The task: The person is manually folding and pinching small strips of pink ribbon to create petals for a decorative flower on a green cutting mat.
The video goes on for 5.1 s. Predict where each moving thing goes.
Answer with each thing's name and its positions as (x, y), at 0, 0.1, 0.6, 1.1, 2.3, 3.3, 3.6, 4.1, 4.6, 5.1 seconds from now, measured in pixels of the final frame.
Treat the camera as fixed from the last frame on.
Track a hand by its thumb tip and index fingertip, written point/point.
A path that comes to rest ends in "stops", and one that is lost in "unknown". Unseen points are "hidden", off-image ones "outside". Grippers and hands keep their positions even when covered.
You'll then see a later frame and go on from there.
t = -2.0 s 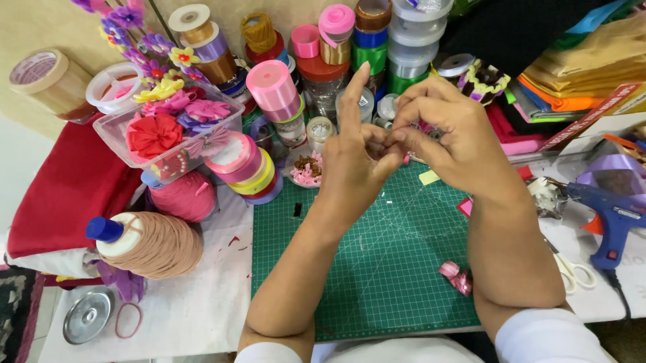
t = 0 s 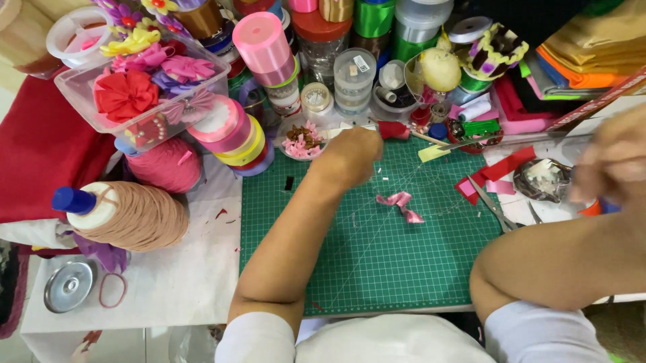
string of folded pink ribbon petals: (401, 206) (400, 208) (404, 206) (390, 169) (399, 109) (405, 106) (413, 104) (410, 110) (410, 123) (410, 118)
left hand: (365, 170)/(379, 163) (361, 178)/(371, 165) (385, 221)/(385, 199) (379, 159)/(378, 158) (380, 94)/(387, 88) (393, 100)/(365, 29) (392, 102)/(363, 32) (390, 119)/(360, 42) (391, 133)/(364, 47) (393, 126)/(351, 39)
right hand: (604, 137)/(585, 139) (546, 157)/(532, 156) (437, 155)/(428, 144) (425, 157)/(412, 145) (396, 106)/(393, 103) (405, 103)/(402, 104) (413, 99)/(407, 99) (405, 119)/(393, 118) (405, 126)/(398, 124) (394, 128)/(395, 125)

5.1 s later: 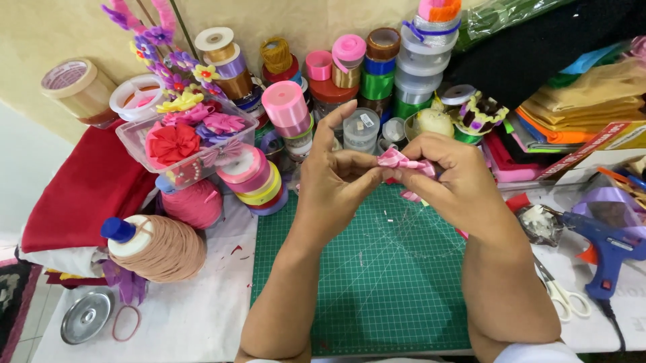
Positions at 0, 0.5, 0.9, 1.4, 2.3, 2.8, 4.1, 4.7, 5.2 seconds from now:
string of folded pink ribbon petals: (404, 164) (404, 156) (397, 157) (394, 149) (393, 143) (397, 144) (393, 137) (389, 139) (386, 133)
left hand: (391, 171)/(356, 105) (394, 158)/(335, 99) (394, 154)/(351, 103) (393, 155)/(350, 102) (382, 150)/(331, 94) (391, 154)/(334, 91) (389, 145)/(338, 105) (384, 146)/(337, 112) (385, 144)/(337, 115)
right hand: (392, 172)/(392, 170) (391, 162)/(396, 166) (392, 165)/(400, 134) (388, 174)/(389, 137) (394, 148)/(389, 149) (394, 152)/(391, 153) (396, 143)/(393, 142) (392, 146)/(390, 147) (390, 143)/(386, 143)

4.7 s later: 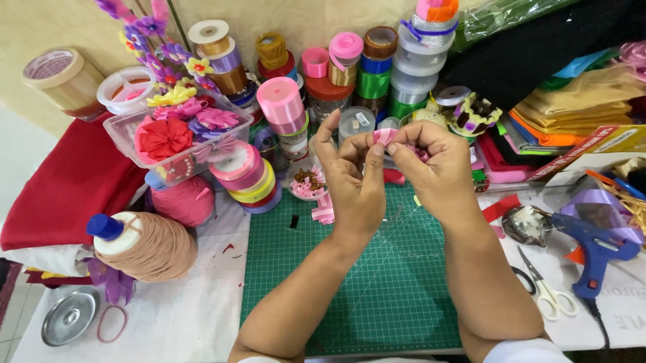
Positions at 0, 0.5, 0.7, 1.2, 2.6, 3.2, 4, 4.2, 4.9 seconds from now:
string of folded pink ribbon petals: (387, 138) (384, 133) (383, 133) (389, 131) (389, 142) (387, 144) (397, 150) (401, 143) (396, 147)
left hand: (382, 145)/(335, 110) (382, 143)/(335, 113) (381, 143)/(335, 115) (385, 142)/(332, 99) (391, 150)/(342, 104) (393, 155)/(345, 98) (376, 144)/(326, 96) (378, 145)/(325, 96) (389, 151)/(332, 91)
right hand: (390, 146)/(388, 147) (387, 142)/(384, 143) (389, 143)/(386, 143) (393, 137)/(389, 140) (394, 143)/(391, 142) (393, 144)/(387, 139) (398, 158)/(395, 146) (396, 150)/(394, 147) (391, 151)/(393, 145)

